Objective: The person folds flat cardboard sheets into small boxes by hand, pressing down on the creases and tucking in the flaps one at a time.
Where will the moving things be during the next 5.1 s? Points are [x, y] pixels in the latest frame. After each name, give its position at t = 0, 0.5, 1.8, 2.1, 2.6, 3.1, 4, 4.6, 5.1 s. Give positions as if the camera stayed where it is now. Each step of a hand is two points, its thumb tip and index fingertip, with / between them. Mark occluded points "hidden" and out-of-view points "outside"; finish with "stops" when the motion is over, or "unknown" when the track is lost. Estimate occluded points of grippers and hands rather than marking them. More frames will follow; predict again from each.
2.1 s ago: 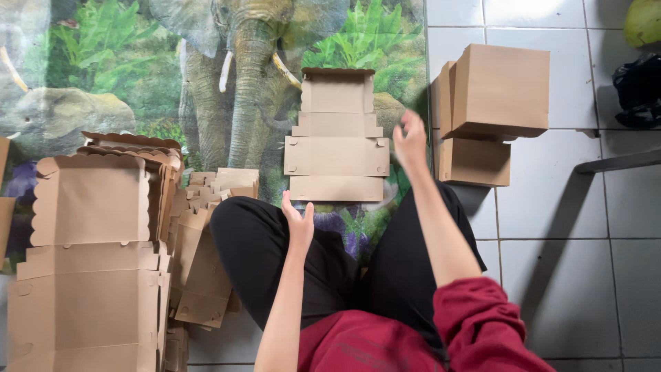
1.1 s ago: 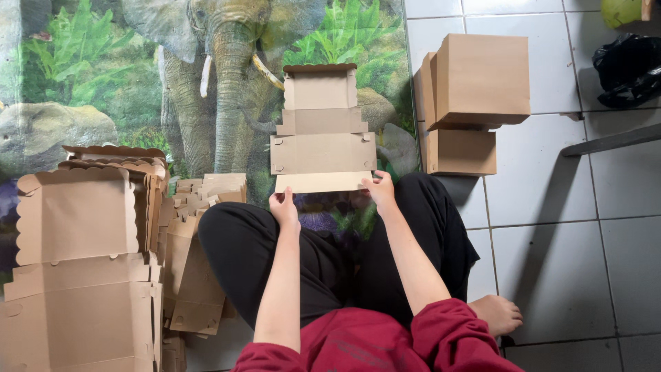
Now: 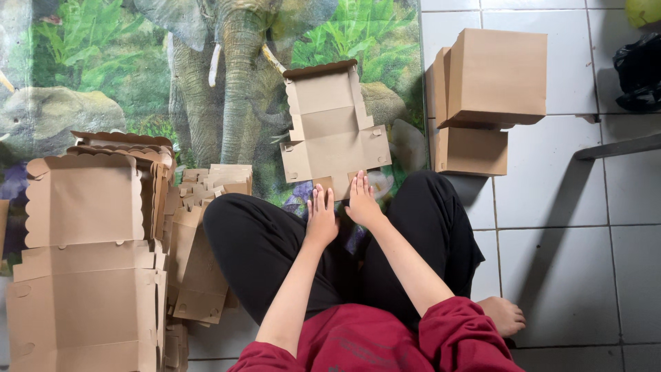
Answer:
brown cardboard box blank: [330, 132] [331, 130] [339, 145] [338, 144] stops
left hand: [338, 221]/[329, 190] [346, 221]/[329, 190] [346, 230]/[352, 204] [346, 229]/[351, 205] [346, 228]/[352, 206] [345, 228]/[351, 209] [342, 225]/[353, 200] stops
right hand: [346, 209]/[355, 180] [341, 200]/[355, 172] [359, 197]/[357, 189] [370, 190]/[392, 167] [356, 201]/[354, 168] [355, 209]/[354, 171] [363, 166]/[356, 139] [359, 153]/[355, 131] [354, 185]/[351, 160]

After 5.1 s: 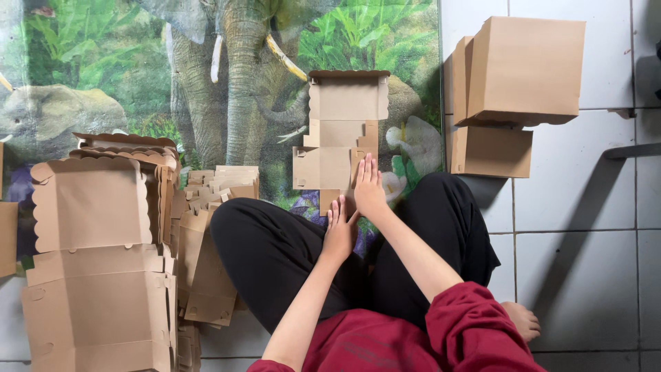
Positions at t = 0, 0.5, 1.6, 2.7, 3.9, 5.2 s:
left hand: [354, 228]/[361, 208] [338, 220]/[340, 200] [328, 218]/[332, 189] [328, 224]/[329, 202] stops
right hand: [365, 187]/[362, 161] [341, 217]/[353, 177] [351, 210]/[341, 176] [329, 191]/[319, 166] [331, 176]/[311, 152] [336, 153]/[316, 121]

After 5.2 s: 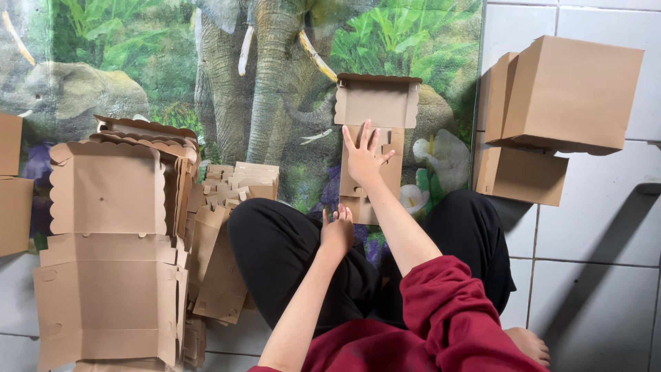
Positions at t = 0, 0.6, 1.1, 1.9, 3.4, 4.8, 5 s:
brown cardboard box blank: [374, 147] [371, 154] [382, 159] [381, 157] [379, 148] [374, 152] [375, 153]
left hand: [346, 232]/[346, 209] [346, 229]/[344, 209] [359, 221]/[358, 209] [346, 196]/[341, 192] [361, 206]/[353, 197] [364, 214]/[353, 207] [367, 213]/[353, 204]
right hand: [362, 162]/[344, 128] [380, 216]/[362, 187] [373, 226]/[374, 196] [364, 242]/[360, 218] [366, 208]/[363, 202] stops

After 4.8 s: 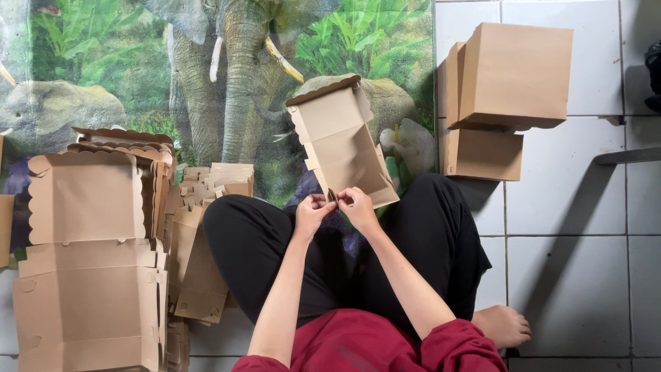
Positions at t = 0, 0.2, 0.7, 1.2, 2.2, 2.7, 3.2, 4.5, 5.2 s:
brown cardboard box blank: [342, 143] [343, 143] [342, 144] [344, 144] [343, 142] [343, 141] [344, 138] [323, 149] [322, 152]
left hand: [336, 203]/[327, 198] [339, 201]/[326, 195] [340, 205]/[328, 195] [337, 204]/[327, 193] [324, 210]/[330, 199] [325, 210]/[331, 200] [326, 209]/[331, 196] [344, 216]/[334, 204] [336, 215]/[334, 211]
right hand: [339, 202]/[337, 197] [340, 201]/[337, 196] [339, 207]/[334, 198] [338, 205]/[333, 196] [331, 209]/[340, 201] [332, 210]/[339, 201] [336, 203]/[339, 201] [348, 201]/[357, 188] [341, 206]/[351, 191]

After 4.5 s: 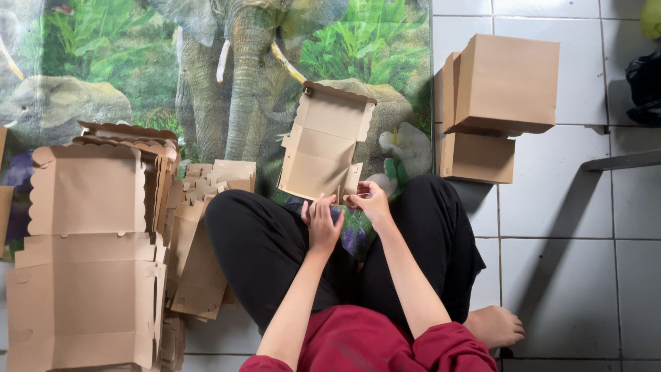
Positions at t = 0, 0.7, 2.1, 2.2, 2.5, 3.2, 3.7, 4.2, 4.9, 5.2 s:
right hand: [348, 197]/[357, 184] [341, 202]/[351, 189] [339, 204]/[350, 187] [339, 203]/[350, 187] [339, 204]/[352, 187] [339, 203]/[353, 188] [339, 203]/[350, 190] [336, 202]/[349, 189] [342, 204]/[348, 196] [340, 202]/[345, 196]

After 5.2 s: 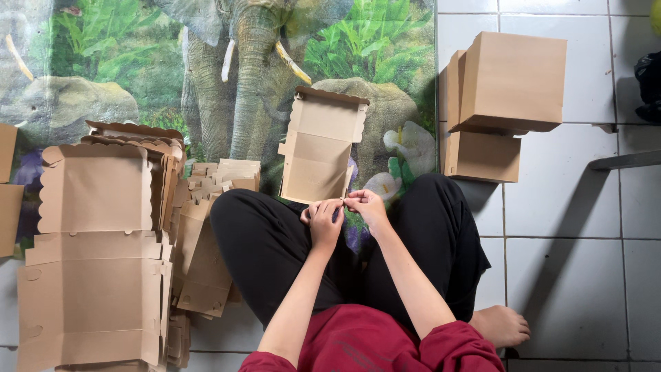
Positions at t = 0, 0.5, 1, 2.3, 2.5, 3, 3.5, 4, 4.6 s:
brown cardboard box blank: [323, 148] [323, 147] [324, 148] [338, 145] [337, 143] [340, 141] [347, 145] [351, 151] [350, 152]
left hand: [341, 207]/[342, 204] [342, 207]/[338, 204] [346, 210]/[341, 205] [311, 168]/[305, 163] [309, 168]/[304, 163] [317, 168]/[314, 166] [328, 176]/[324, 171] stops
right hand: [344, 200]/[350, 195] [345, 196]/[348, 192] [343, 201]/[349, 211] [368, 178]/[378, 187] [361, 173]/[369, 184] [300, 142]/[313, 140] [323, 142]/[321, 141] [331, 157]/[332, 155] [328, 169]/[328, 164]

